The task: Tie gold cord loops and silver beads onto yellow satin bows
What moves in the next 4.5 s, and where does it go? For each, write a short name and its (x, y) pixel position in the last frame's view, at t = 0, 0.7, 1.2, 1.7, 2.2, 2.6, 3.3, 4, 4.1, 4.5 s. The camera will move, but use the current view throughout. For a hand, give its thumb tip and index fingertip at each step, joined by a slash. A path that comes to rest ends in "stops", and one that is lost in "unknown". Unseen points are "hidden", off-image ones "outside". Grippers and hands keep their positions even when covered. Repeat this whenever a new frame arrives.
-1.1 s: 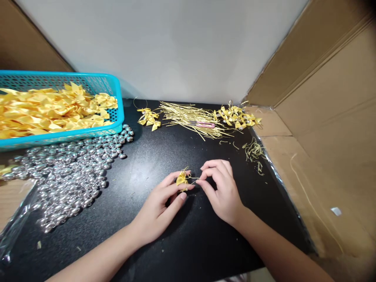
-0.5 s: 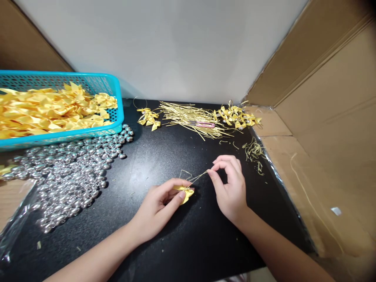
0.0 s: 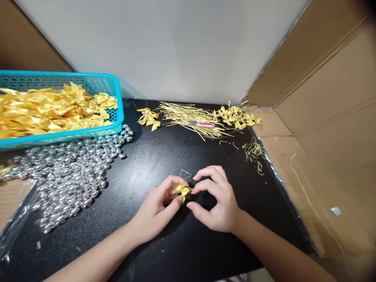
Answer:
yellow satin bow with silver bead: (182, 192) (185, 192) (193, 177) (187, 184) (188, 183) (187, 184) (187, 188) (192, 183) (189, 184) (186, 186)
gold cord loop: (186, 175) (184, 175) (182, 177) (182, 187) (183, 199) (182, 205) (180, 208) (182, 190) (182, 204) (186, 206)
left hand: (184, 195)/(186, 191) (189, 208)/(195, 186) (171, 184)/(173, 190) (182, 190)/(186, 184) (176, 187)/(182, 191) (180, 189)/(183, 193) (183, 193)/(184, 199) (179, 184)/(178, 191) (181, 185)/(183, 190) (188, 194)/(185, 200)
right hand: (190, 198)/(195, 193) (195, 186)/(196, 190) (202, 180)/(205, 186) (199, 184)/(198, 193) (201, 185)/(201, 193) (199, 186)/(199, 197) (190, 194)/(187, 181) (193, 186)/(195, 182) (191, 188)/(193, 185) (188, 191)/(189, 190)

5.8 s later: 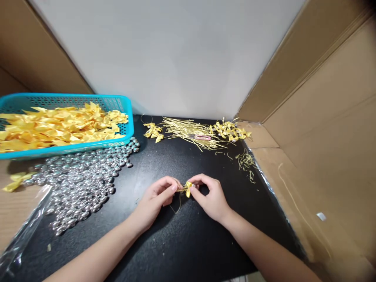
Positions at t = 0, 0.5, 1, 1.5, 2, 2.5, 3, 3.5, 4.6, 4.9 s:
yellow satin bow with silver bead: (188, 189) (177, 191) (177, 188) (176, 188) (175, 190) (177, 189) (174, 187) (192, 182) (208, 166) (205, 173)
pink thread snips: (200, 137) (199, 138) (203, 132) (192, 192) (190, 191) (201, 161) (201, 140) (206, 141) stops
gold cord loop: (177, 205) (174, 205) (174, 203) (174, 204) (173, 204) (173, 204) (172, 200) (182, 184) (191, 168) (193, 175)
left hand: (179, 184)/(178, 192) (179, 181)/(177, 188) (175, 180)/(175, 187) (174, 179)/(174, 186) (175, 179)/(174, 186) (175, 179)/(174, 185) (172, 176)/(168, 185) (179, 170)/(173, 176) (177, 167)/(163, 188) (181, 168)/(172, 189)
right hand: (191, 188)/(188, 186) (198, 143)/(196, 140) (202, 136)/(201, 140) (187, 199)/(194, 202) (188, 194)/(196, 204) (198, 166)/(202, 165) (199, 141)/(198, 139) (192, 185)/(195, 167) (208, 162)/(209, 157) (205, 171)/(202, 169)

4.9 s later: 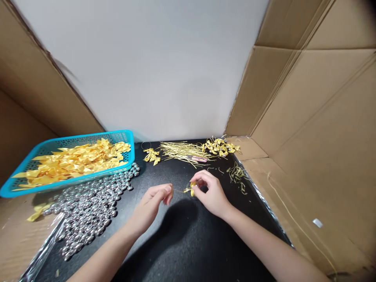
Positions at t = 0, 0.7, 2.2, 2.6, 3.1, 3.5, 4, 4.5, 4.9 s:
yellow satin bow with silver bead: (193, 188) (177, 199) (187, 211) (188, 212) (186, 212) (185, 211) (187, 208) (186, 212) (187, 214)
gold cord loop: (183, 191) (173, 193) (173, 205) (173, 206) (180, 204) (177, 207) (179, 202) (177, 201) (176, 206)
left hand: (170, 185)/(164, 205) (168, 178)/(159, 195) (176, 196)/(173, 180) (171, 202)/(168, 190) (177, 210)/(179, 211) (177, 207)/(176, 215) (178, 209)/(181, 209) (180, 212)/(183, 214) (176, 212)/(178, 218)
right hand: (194, 187)/(191, 185) (187, 193)/(177, 192) (183, 208)/(184, 192) (185, 208)/(185, 196) (182, 210)/(184, 200) (184, 208)/(184, 203) (187, 204)/(188, 200) (183, 209)/(184, 206) (183, 211)/(183, 209)

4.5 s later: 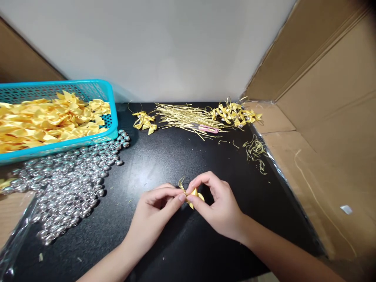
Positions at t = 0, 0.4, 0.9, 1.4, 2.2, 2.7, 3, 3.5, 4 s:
yellow satin bow with silver bead: (194, 198) (195, 201) (192, 193) (171, 183) (168, 186) (170, 185) (170, 186) stops
pink thread snips: (205, 128) (205, 128) (205, 128) (205, 128) (181, 180) (183, 173) stops
gold cord loop: (182, 184) (180, 190) (180, 184) (178, 173) (157, 170) (171, 165) stops
left hand: (186, 197)/(189, 199) (180, 197)/(183, 204) (177, 187)/(179, 196) (173, 185)/(176, 190) (162, 179)/(162, 189) (167, 180)/(168, 186) stops
right hand: (190, 195)/(192, 193) (190, 197)/(190, 197) (192, 189)/(191, 191) (203, 131)/(205, 129) (184, 182)/(188, 178) (188, 175)/(192, 174) (189, 175)/(194, 176) stops

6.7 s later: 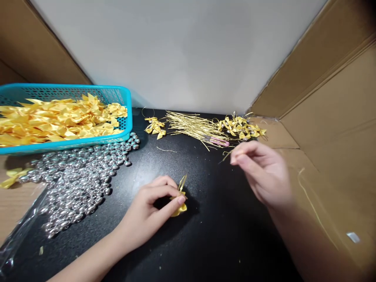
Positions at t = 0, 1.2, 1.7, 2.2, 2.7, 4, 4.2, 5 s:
yellow satin bow with silver bead: (180, 206) (185, 193) (181, 195) (154, 170) (159, 173) (177, 188) (177, 189) (185, 201)
gold cord loop: (183, 183) (194, 194) (191, 213) (194, 185) (225, 171) stops
short gold cord offcut: (226, 156) (203, 181) stops
left hand: (182, 196)/(184, 207) (179, 196)/(177, 193) (178, 195)/(176, 204) (152, 172)/(149, 176) (159, 176)/(153, 183) (172, 195)/(172, 190) (170, 194)/(174, 193) (180, 206)/(185, 204)
right hand: (231, 157)/(233, 159) (192, 197)/(192, 207) (191, 197)/(192, 208) (239, 176)/(237, 197) (216, 174)/(216, 180) (186, 211)/(189, 223) (193, 212)/(198, 221) (204, 213)/(216, 225)

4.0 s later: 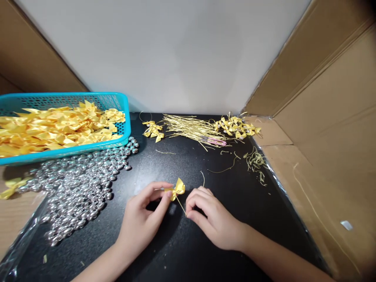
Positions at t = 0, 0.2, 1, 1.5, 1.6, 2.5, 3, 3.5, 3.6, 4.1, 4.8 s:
yellow satin bow with silver bead: (177, 189) (178, 190) (186, 201) (185, 205) (184, 204) (186, 210) (188, 207) (188, 210) stops
left hand: (173, 196)/(173, 191) (172, 195)/(175, 194) (182, 206)/(186, 204) (181, 211)/(186, 205) (182, 212)/(185, 205) (182, 209)/(188, 205) (185, 216)/(188, 217) (183, 223)/(186, 226) (182, 223)/(184, 227) (177, 223)/(182, 232) (185, 212)/(182, 220)
right hand: (187, 210)/(191, 221) (194, 210)/(200, 218) (205, 210)/(217, 222) (191, 210)/(190, 211) (188, 211)/(186, 210) (188, 209)/(190, 214) (195, 207)/(194, 215) (196, 214)/(195, 217) (195, 213)/(194, 217) (194, 210)/(193, 219) (192, 205)/(193, 216)

